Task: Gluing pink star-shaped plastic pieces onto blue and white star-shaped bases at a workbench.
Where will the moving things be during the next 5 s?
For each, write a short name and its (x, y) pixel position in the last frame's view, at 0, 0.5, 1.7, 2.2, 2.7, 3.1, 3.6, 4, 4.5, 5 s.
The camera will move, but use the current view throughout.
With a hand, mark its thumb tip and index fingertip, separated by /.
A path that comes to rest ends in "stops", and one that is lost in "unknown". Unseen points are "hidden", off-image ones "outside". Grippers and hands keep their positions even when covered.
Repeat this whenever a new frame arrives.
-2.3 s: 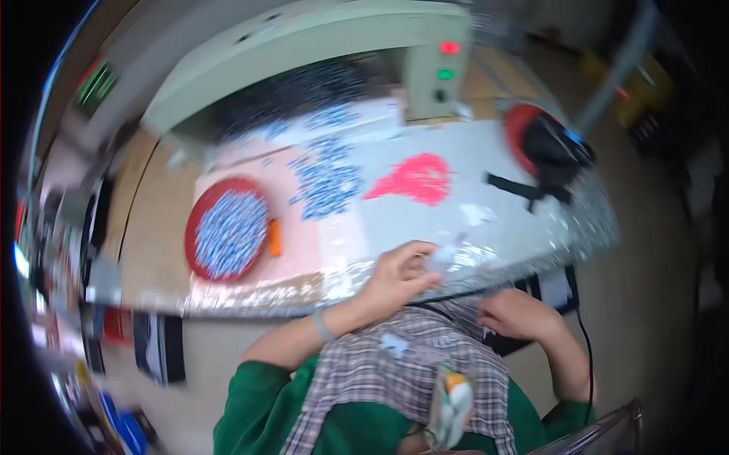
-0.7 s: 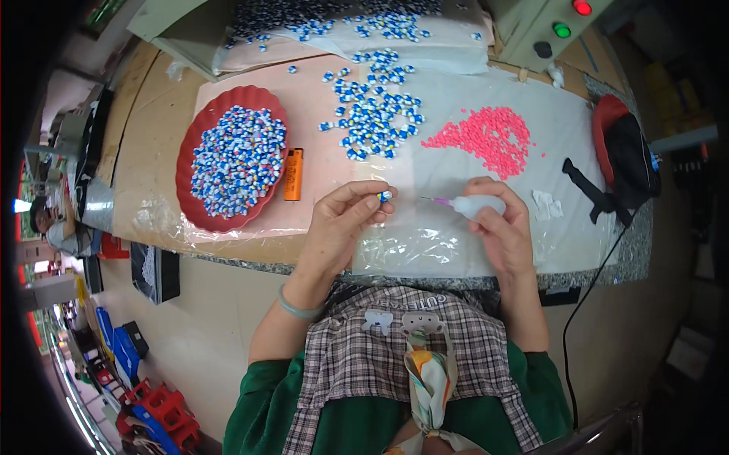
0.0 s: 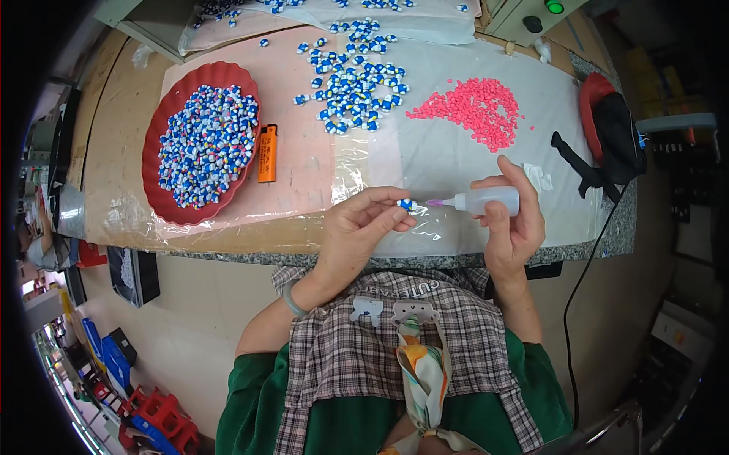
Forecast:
small glue bottle with purple nozzle: (486, 201) (480, 212) (533, 167) (504, 162) (497, 167) (497, 167) (469, 197) (465, 203) (462, 198) (466, 192)
blue and white star base: (404, 205) (410, 208) (412, 202) (416, 206) (417, 205) (418, 204) (423, 206) (425, 210) (422, 206) hidden
left hand: (399, 210)/(404, 192) (403, 213)/(406, 199) (404, 207)/(408, 189) (407, 213)/(413, 196) (409, 212)/(421, 196) (412, 213)/(421, 196) (415, 213)/(422, 194) (417, 217)/(426, 200) (417, 211)/(424, 196) (339, 143)/(336, 124)
right hand: (492, 201)/(501, 157) (476, 216)/(496, 167) (520, 169)/(528, 154) (495, 159)/(500, 150) (488, 164)/(493, 154) (488, 168)/(493, 159) (437, 207)/(447, 198) (434, 212)/(443, 198) (429, 208)/(442, 187) (443, 194)/(447, 190)

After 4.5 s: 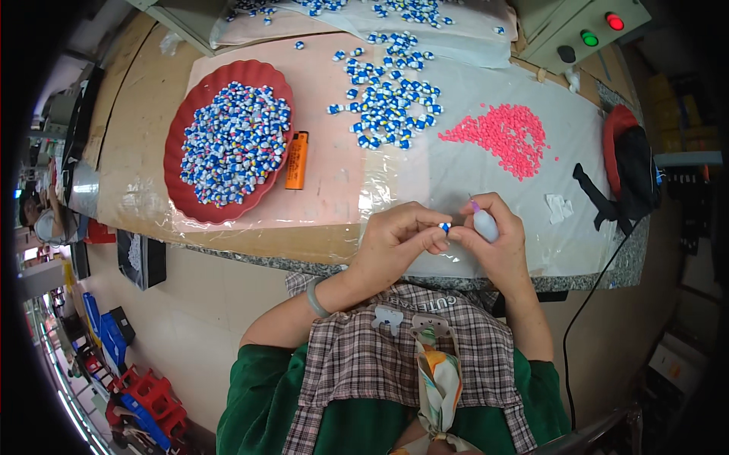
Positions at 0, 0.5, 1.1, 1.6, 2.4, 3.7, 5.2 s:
small glue bottle with purple nozzle: (484, 224) (488, 217) (498, 203) (513, 195) (518, 215) (500, 229) (506, 239)
blue and white star base: hidden hidden hidden (443, 196) (438, 214) (437, 218) hidden
left hand: (441, 232)/(449, 219) (369, 157)/(368, 138) (393, 165)/(392, 155) (431, 194)/(449, 188) (433, 226)/(438, 209) (434, 227)/(435, 212) (402, 210)/(401, 197)
right hand: (452, 230)/(467, 211) (466, 217)/(470, 213) (482, 206)/(485, 185) (521, 191)/(515, 177) (534, 214)/(535, 180) (498, 231)/(514, 193) (495, 233)/(504, 225)

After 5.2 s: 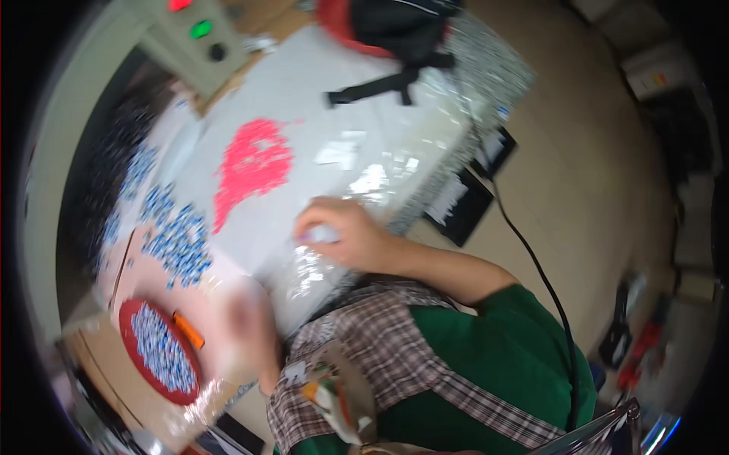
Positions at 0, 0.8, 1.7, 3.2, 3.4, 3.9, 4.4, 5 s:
small glue bottle with purple nozzle: (321, 234) (312, 169) (295, 155) hidden hidden (284, 221) (283, 247) (282, 237)
blue and white star base: hidden (277, 281) (270, 264) (270, 261) (265, 269) (268, 280) stops
blue and white star base: hidden (270, 306) (269, 280) (268, 274) (264, 283) (264, 305) stops
pink star piece: hidden hidden hidden hidden hidden (272, 250) (270, 274) hidden
left hand: (252, 296)/(245, 287) (281, 290)/(274, 281) (276, 271)/(266, 262) (274, 267)/(267, 259) (270, 275)/(262, 267) (273, 287)/(263, 277) stops
right hand: (309, 241)/(303, 231) (302, 172)/(305, 161) (289, 164)/(282, 155) (280, 174)/(278, 161) (284, 174)/(283, 170) (274, 248)/(269, 239) (276, 273)/(270, 264) (277, 267)/(270, 265)

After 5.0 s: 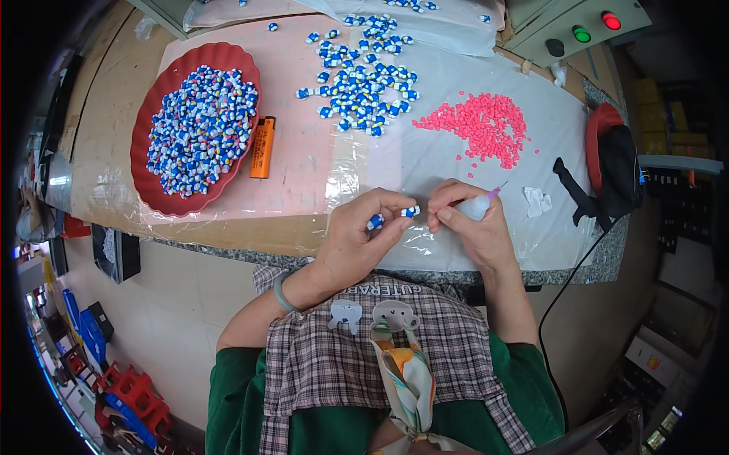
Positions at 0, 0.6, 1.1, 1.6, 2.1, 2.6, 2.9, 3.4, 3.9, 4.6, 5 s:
small glue bottle with purple nozzle: (475, 206) (479, 198) (474, 196) (465, 194) (470, 174) (460, 173) (463, 180) (471, 193) (455, 205) stops
blue and white star base: (410, 212) (411, 214) (420, 200) (420, 192) (420, 173) (416, 162) (415, 160) (406, 189) (404, 203) (410, 209) (410, 210)
blue and white star base: (375, 222) (377, 224) hidden hidden hidden hidden hidden (370, 207) (368, 218) hidden hidden
left hand: (406, 222)/(408, 205) (407, 224)/(410, 207) (412, 209)/(416, 193) (418, 201)/(419, 188) (416, 184)/(417, 172) (411, 168)/(416, 159) (411, 168)/(416, 157) (400, 195)/(404, 179) (399, 209)/(403, 192) (406, 216)/(411, 200) (404, 217)/(407, 201)
right hand: (436, 214)/(435, 206) (443, 200)/(446, 199) (443, 201)/(446, 189) (444, 195)/(439, 165) (444, 169)/(448, 164) (440, 159)/(444, 156) (443, 163)/(445, 162) (433, 190)/(437, 187) (418, 207)/(428, 190) (420, 214)/(424, 195) (420, 214)/(422, 191)

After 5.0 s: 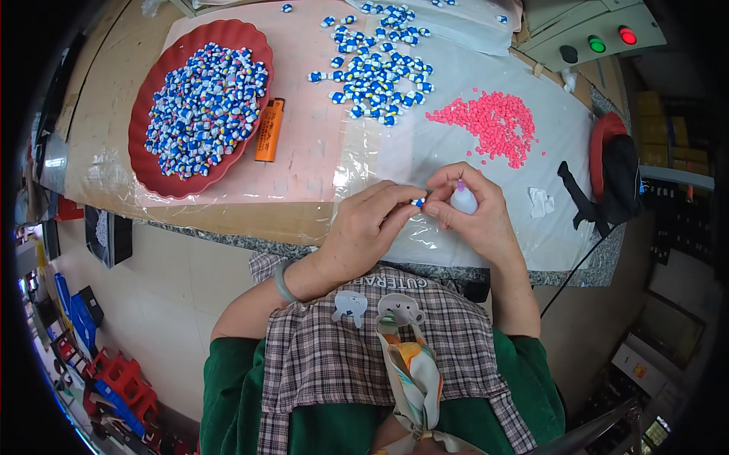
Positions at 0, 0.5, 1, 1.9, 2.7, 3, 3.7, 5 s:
small glue bottle with purple nozzle: (464, 199) (459, 203) (459, 195) (526, 187) (492, 177) (479, 185) (485, 182) (460, 199)
blue and white star base: hidden hidden hidden hidden (375, 184) (380, 183) (384, 178) (412, 205)
left hand: (412, 210)/(416, 194) (414, 210)/(421, 195) (408, 203)/(414, 187) (384, 132)/(384, 119) (375, 167)/(383, 181) (376, 168)/(394, 172) (378, 181)/(394, 168) (409, 213)/(416, 195)
right hand: (428, 208)/(431, 185) (427, 208)/(432, 182) (422, 201)/(436, 177) (503, 182)/(508, 170) (475, 176)/(478, 164) (473, 188)/(467, 168) (470, 177)/(474, 166) (421, 208)/(431, 196)

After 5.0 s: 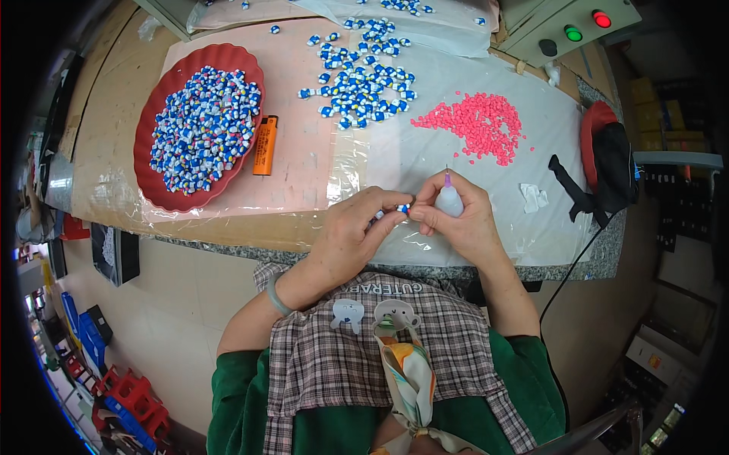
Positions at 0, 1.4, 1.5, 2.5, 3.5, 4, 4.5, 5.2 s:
small glue bottle with purple nozzle: (449, 199) (473, 180) (473, 179) (484, 163) (468, 195) (460, 199) (527, 167) (488, 163)
bunch of blue and white star bases: hidden hidden hidden (386, 178) (368, 202) (369, 202) (363, 202) (384, 198)
left hand: (401, 216)/(406, 198) (354, 125)/(344, 117) (357, 126)/(348, 118) (399, 184)/(410, 171) (387, 204)/(392, 187) (386, 204)/(392, 186) (382, 206)/(388, 191) (400, 202)/(400, 188)
right hand: (413, 211)/(421, 199) (446, 179)/(451, 173) (447, 178)/(452, 171) (490, 159)/(488, 145) (470, 192)/(479, 153) (453, 201)/(470, 162) (514, 172)/(525, 152) (479, 157)/(479, 145)

